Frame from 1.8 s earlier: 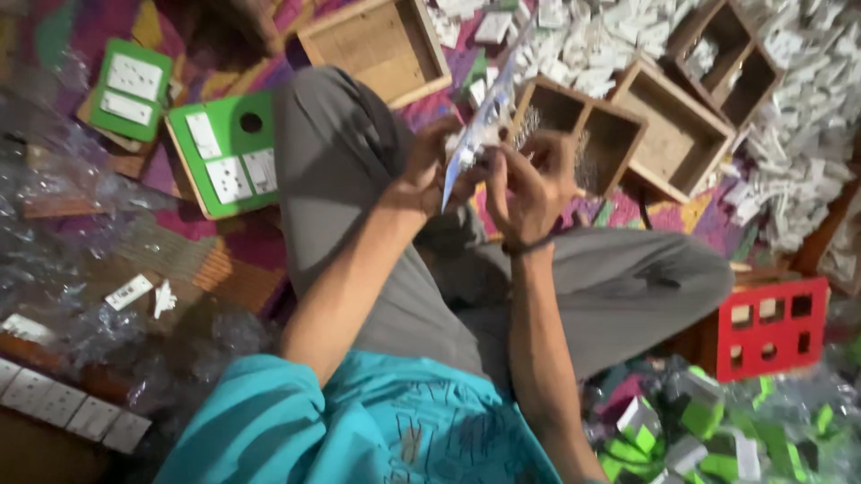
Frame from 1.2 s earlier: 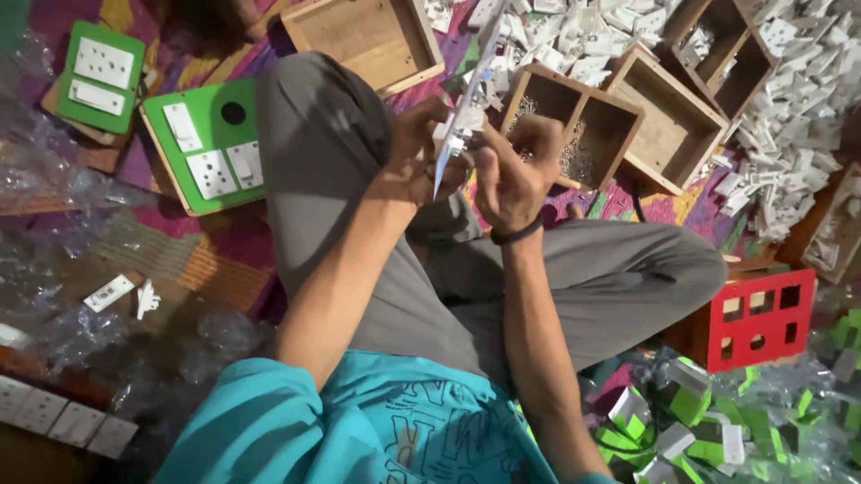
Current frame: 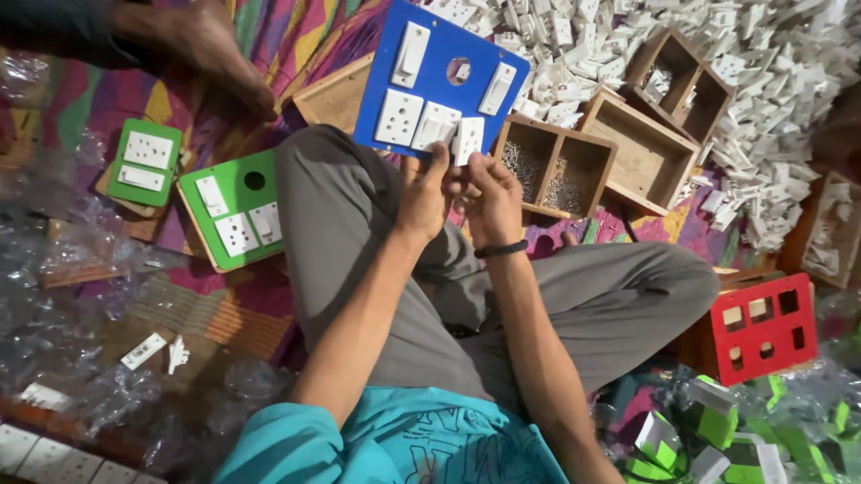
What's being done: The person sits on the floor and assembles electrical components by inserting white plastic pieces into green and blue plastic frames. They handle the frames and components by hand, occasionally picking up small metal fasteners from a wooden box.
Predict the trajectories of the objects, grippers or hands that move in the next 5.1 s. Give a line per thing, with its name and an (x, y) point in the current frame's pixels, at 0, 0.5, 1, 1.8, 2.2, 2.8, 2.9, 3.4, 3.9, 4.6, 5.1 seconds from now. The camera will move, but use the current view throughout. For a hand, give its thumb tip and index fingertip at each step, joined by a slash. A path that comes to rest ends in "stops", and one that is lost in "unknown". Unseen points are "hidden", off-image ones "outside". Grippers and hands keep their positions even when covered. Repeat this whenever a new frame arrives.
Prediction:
blue switchboard plate: (441, 83) (453, 94) (429, 91) (430, 88) (421, 88) (456, 99) (464, 102) (488, 125) (496, 124) (490, 129) (461, 111)
white five-pin socket: (468, 140) (486, 145) (460, 138) (457, 142) (447, 140) (470, 152) (472, 154) hidden hidden hidden (493, 140)
left hand: (447, 146)/(447, 132) (485, 173)/(477, 146) (443, 146)/(425, 121) (458, 150)/(443, 124) (450, 151)/(420, 116) (468, 162)/(448, 138) (472, 166)/(450, 138) (475, 178)/(467, 151) (481, 162)/(470, 117) (480, 165)/(467, 121) (469, 143)/(436, 102)
right hand: (481, 158)/(471, 166) (505, 161)/(493, 175) (510, 175)/(515, 167) (550, 154)/(544, 152) (528, 159)/(517, 142) (494, 159)/(496, 154) (493, 158)/(497, 153) (491, 169)/(493, 170) (491, 164)/(494, 162) (486, 166)/(490, 163) (484, 154)/(484, 149)

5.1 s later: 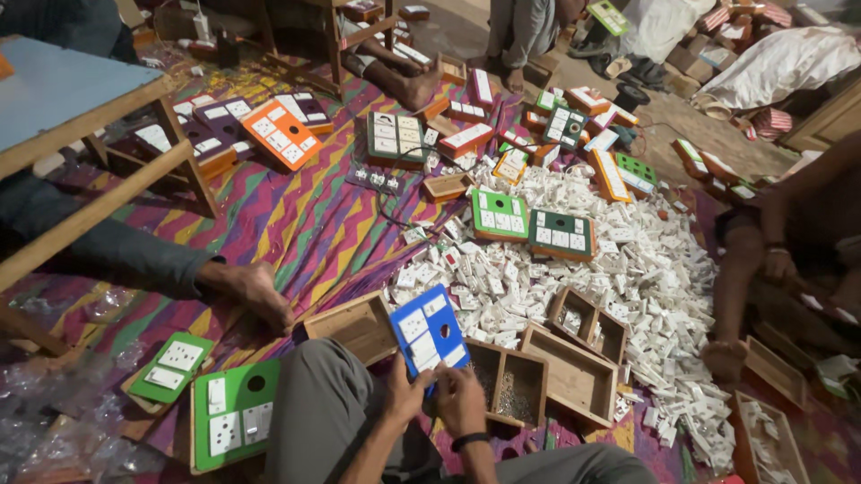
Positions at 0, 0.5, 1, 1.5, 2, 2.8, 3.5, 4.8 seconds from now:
blue switchboard plate: (429, 336) (416, 326) (420, 320) (456, 342) (457, 342) (448, 341) (449, 324) (462, 319)
white five-pin socket: (455, 359) (418, 361) (430, 367) (441, 373) (445, 373) (434, 381) hidden (456, 358)
left hand: (436, 361)/(410, 330) (426, 353)/(402, 333) (402, 349)/(432, 350) (420, 377)/(437, 390) (424, 379)/(438, 389) (420, 369)/(442, 380) (419, 360)/(422, 351) (449, 354)/(437, 343)
right hand: (449, 372)/(449, 369) (504, 388)/(511, 392) (506, 367)/(510, 364) (447, 386)/(449, 383) (450, 388)/(447, 377) (448, 379)/(444, 371) (465, 396)/(481, 403) (454, 372)/(459, 366)

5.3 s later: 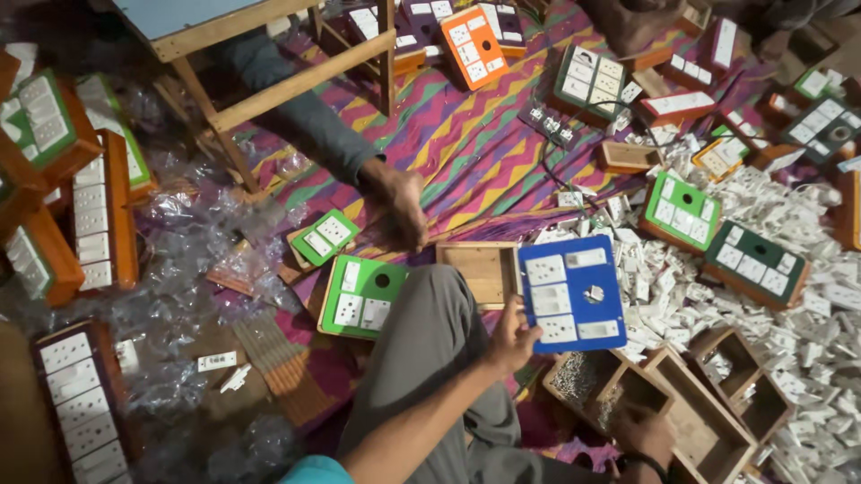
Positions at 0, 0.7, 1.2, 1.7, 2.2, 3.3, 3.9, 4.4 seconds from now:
blue switchboard plate: (570, 294) (511, 302) (527, 320) (530, 316) (508, 314) (552, 314) (587, 336) (599, 357)
white five-pin socket: (556, 329) (539, 349) (525, 366) (526, 362) (512, 360) (518, 337) (551, 371) hidden
left hand: (544, 325)/(536, 294) (514, 306)/(532, 316) (511, 315)/(562, 341) (515, 313)/(563, 339) (513, 323)/(555, 340) (501, 323)/(512, 307) (543, 352)/(542, 335) (542, 366)/(546, 353)
right hand: (608, 400)/(620, 403) (617, 387)/(623, 394) (547, 379)/(546, 376) (541, 375)/(546, 369) (527, 376)/(537, 368) (568, 379)/(573, 380) (570, 370)/(575, 366) (559, 367)/(560, 367)

